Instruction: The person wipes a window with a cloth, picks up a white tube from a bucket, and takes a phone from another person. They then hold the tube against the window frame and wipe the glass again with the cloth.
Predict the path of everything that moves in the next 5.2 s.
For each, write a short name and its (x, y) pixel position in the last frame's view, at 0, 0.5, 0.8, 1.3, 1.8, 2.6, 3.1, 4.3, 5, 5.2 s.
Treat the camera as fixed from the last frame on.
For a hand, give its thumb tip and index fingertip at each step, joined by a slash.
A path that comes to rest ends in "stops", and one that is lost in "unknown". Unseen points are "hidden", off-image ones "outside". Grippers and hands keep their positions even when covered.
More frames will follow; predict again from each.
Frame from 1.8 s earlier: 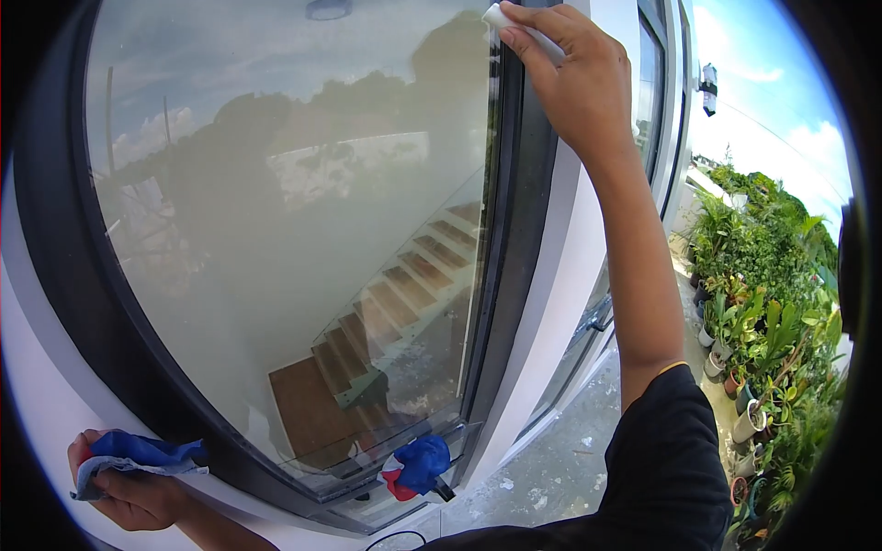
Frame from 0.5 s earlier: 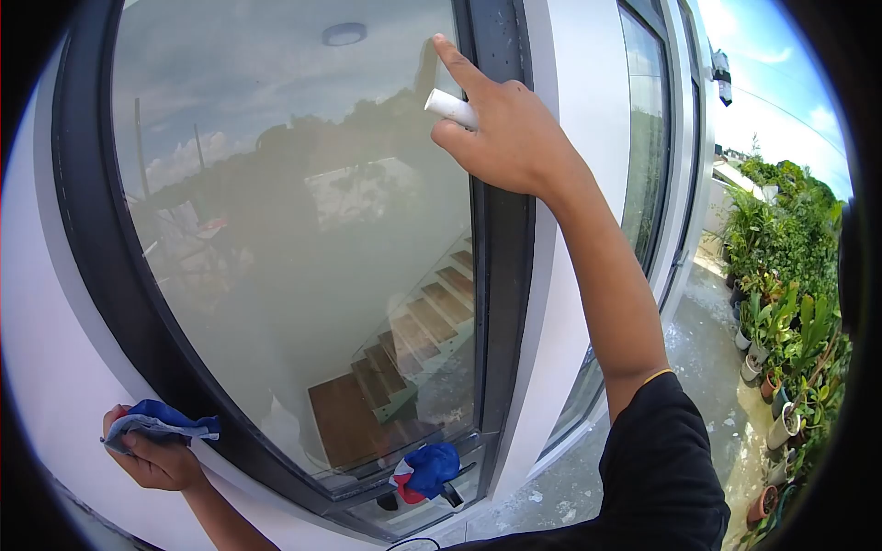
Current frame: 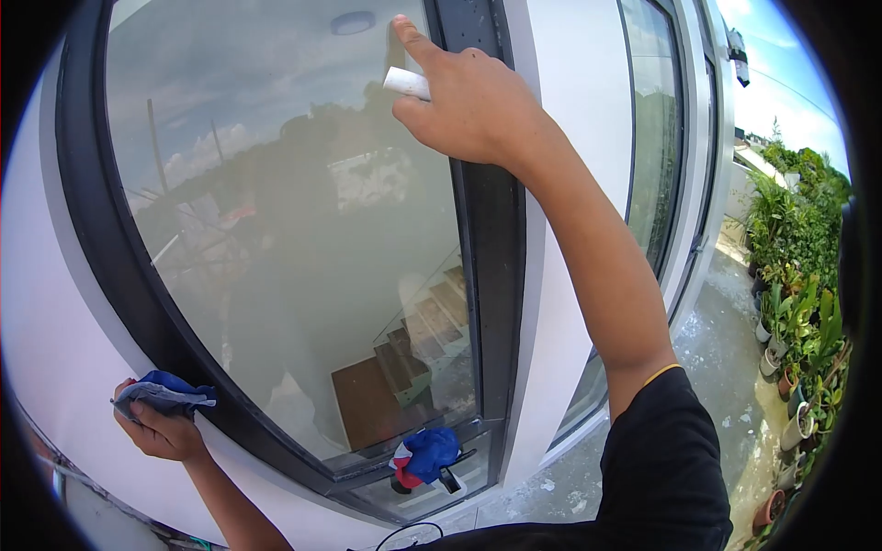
short white plastic tube: (420, 87) (425, 405) (360, 404) (180, 479) (191, 456) (190, 467) (187, 460) (189, 465) stops
blue, grey and red layered cloth: (163, 395) (492, 476) (426, 435) (414, 54) (399, 45) (451, 117) (443, 87) (419, 140) (428, 118) (420, 115)
left hand: (128, 403)/(127, 382) (458, 458)/(466, 448) (410, 431)/(402, 411) (200, 473)/(176, 448) (201, 461)/(186, 439) (205, 458)/(189, 439) stops
right hand: (422, 109)/(421, 42) (409, 411)/(393, 384) (441, 442)/(434, 404) (415, 91)/(395, 64) (419, 67)/(390, 40) (404, 55)/(417, 38) (397, 32)/(425, 37) (397, 63)/(397, 59) (397, 38)/(412, 32) (392, 36)/(408, 31)

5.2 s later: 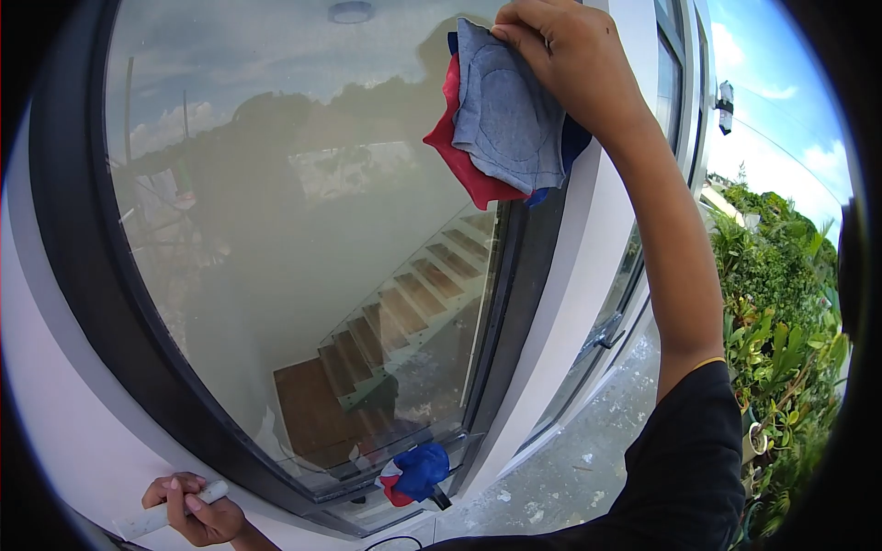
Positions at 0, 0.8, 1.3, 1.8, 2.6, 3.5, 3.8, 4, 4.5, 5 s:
short white plastic tube: (171, 511) (167, 507) (338, 451) (389, 472) (165, 511) stops
blue, grey and red layered cloth: (504, 117) (488, 185) (451, 472) (479, 444) (533, 106) (536, 86) (529, 106) (530, 113) (535, 106) (535, 98)
left hand: (184, 496)/(169, 476) (188, 487)/(175, 468) (397, 469)/(397, 445) (427, 467)/(436, 444) (165, 493)/(150, 476) (168, 495)/(154, 480) stops
right hand: (504, 28)/(516, 29) (491, 88)/(496, 87) (466, 434)/(456, 420) (477, 394)/(470, 394) (506, 27)/(513, 31) (500, 14)/(509, 18) (494, 33)/(503, 30) (504, 30)/(512, 25) stops

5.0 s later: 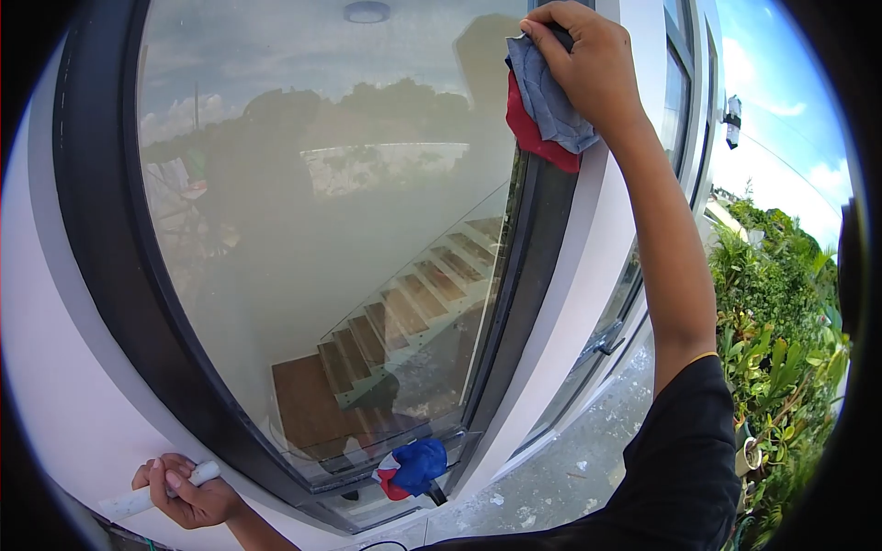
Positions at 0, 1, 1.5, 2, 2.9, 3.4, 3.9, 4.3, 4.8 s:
short white plastic tube: (160, 492) (157, 493) (159, 492) (162, 491) (375, 480) (433, 487) (572, 298) (548, 109) (543, 85)
blue, grey and red layered cloth: (549, 102) (553, 120) (546, 121) (545, 123) (402, 497) (455, 515) (281, 492) (275, 474) (280, 472)
left hand: (166, 474)/(154, 457) (166, 472)/(156, 457) (168, 473)/(157, 458) (167, 473)/(156, 458) (429, 509)/(399, 477) (452, 516)/(445, 486) (276, 511)/(239, 479) (253, 479)/(240, 471) (260, 479)/(247, 470)
right hand: (524, 31)/(529, 28) (517, 43)/(529, 43) (520, 39)/(530, 41) (516, 37)/(529, 40) (402, 477)/(407, 470) (441, 488)/(419, 481) (559, 311)/(563, 275) (539, 112)/(533, 72) (531, 86)/(530, 48)

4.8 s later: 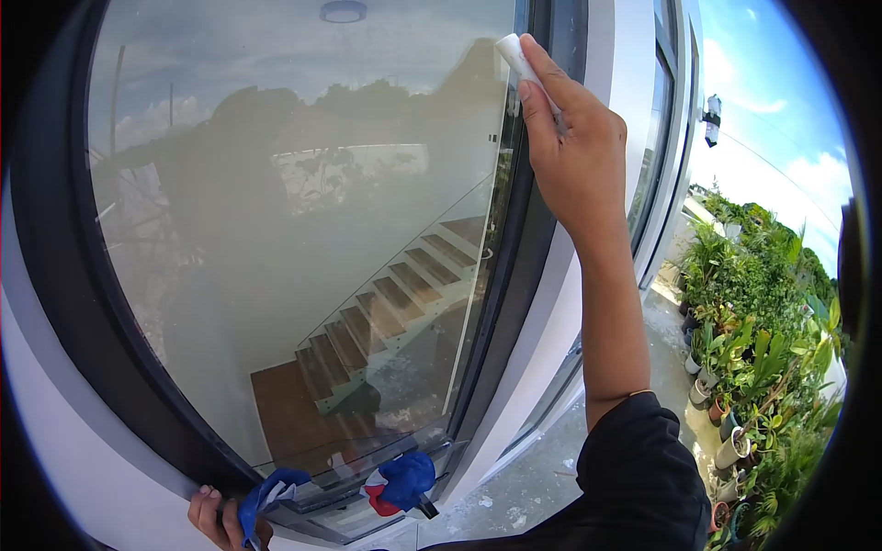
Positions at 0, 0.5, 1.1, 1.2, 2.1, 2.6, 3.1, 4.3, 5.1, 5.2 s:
short white plastic tube: (537, 85) (539, 79) (543, 99) (556, 121) (493, 415) (583, 322) (578, 98) (560, 86) (559, 51) (536, 64)
blue, grey and red layered cloth: (267, 501) (267, 503) (262, 497) (257, 496) (498, 5) (424, 376) (377, 323) stops
left hand: (248, 510)/(233, 500) (246, 503)/(232, 500) (242, 505)/(227, 499) (230, 506)/(216, 494) (475, 50)/outside (399, 398)/(447, 370) (385, 373)/(408, 327) (389, 372)/(404, 330) (382, 377)/(410, 326) (382, 376)/(409, 327)
right hand: (525, 87)/(524, 45) (525, 72)/(526, 31) (541, 95)/(537, 57) (556, 106)/(553, 71) (496, 414)/(479, 401) (574, 325)/(568, 298) (544, 86)/(532, 68) (535, 88)/(512, 68) (515, 65)/(482, 57) (510, 64)/(476, 54)

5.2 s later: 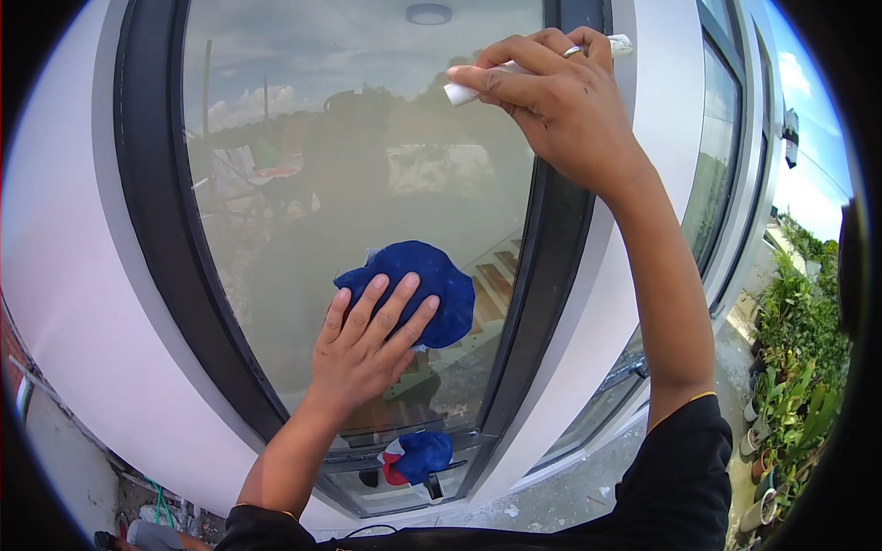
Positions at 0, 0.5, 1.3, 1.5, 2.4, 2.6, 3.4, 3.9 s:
short white plastic tube: (535, 66) (526, 67) (549, 95) (545, 85) (544, 92) (561, 82) (521, 103) (545, 88)
right hand: (510, 68)/(478, 63) (507, 74)/(471, 65) (527, 103)/(484, 101) (514, 103)/(468, 97) (522, 109)/(478, 105) (531, 104)/(487, 103) (512, 118)/(464, 119) (515, 112)/(470, 116)

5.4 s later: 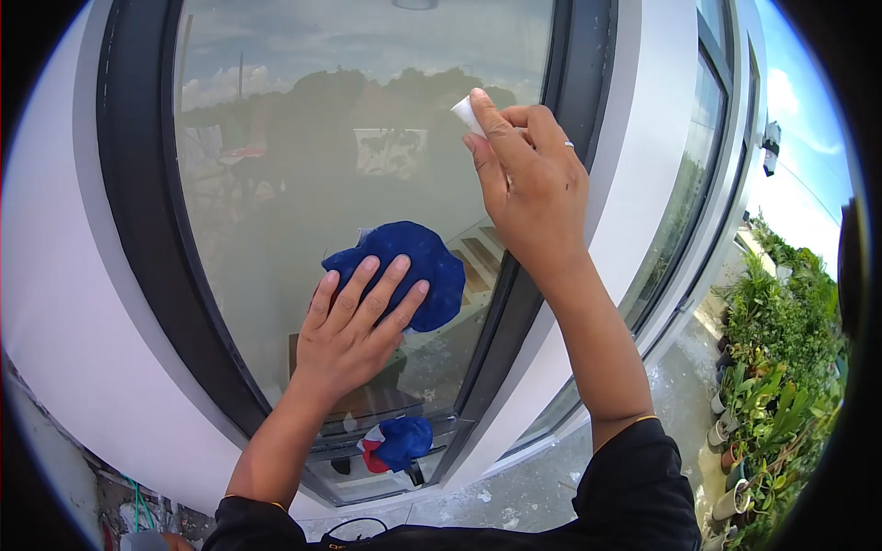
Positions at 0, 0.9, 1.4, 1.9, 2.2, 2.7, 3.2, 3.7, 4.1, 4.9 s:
short white plastic tube: (499, 132) (540, 286) (527, 326) (522, 334) (520, 338) (516, 338) (515, 337) (537, 326) (601, 72) outside
blue, grey and red layered cloth: (397, 275) (348, 90) (477, 96) outside (449, 21) (455, 32) (452, 7) outside (410, 245) (270, 307)
left hand: (391, 323)/(421, 287) (373, 150)/(371, 71) (445, 136)/(497, 87) outside (443, 114)/outside (434, 92)/(484, 5) (434, 35)/outside outside (373, 289)/(424, 254) (283, 348)/(273, 306)
right hand: (476, 146)/(474, 104) (545, 256)/(548, 232) (529, 313)/(529, 288) (527, 324)/(522, 301) (523, 333)/(519, 309) (518, 340)/(515, 314) (518, 338)/(515, 313) (545, 320)/(536, 295) (586, 65)/(583, 37) outside

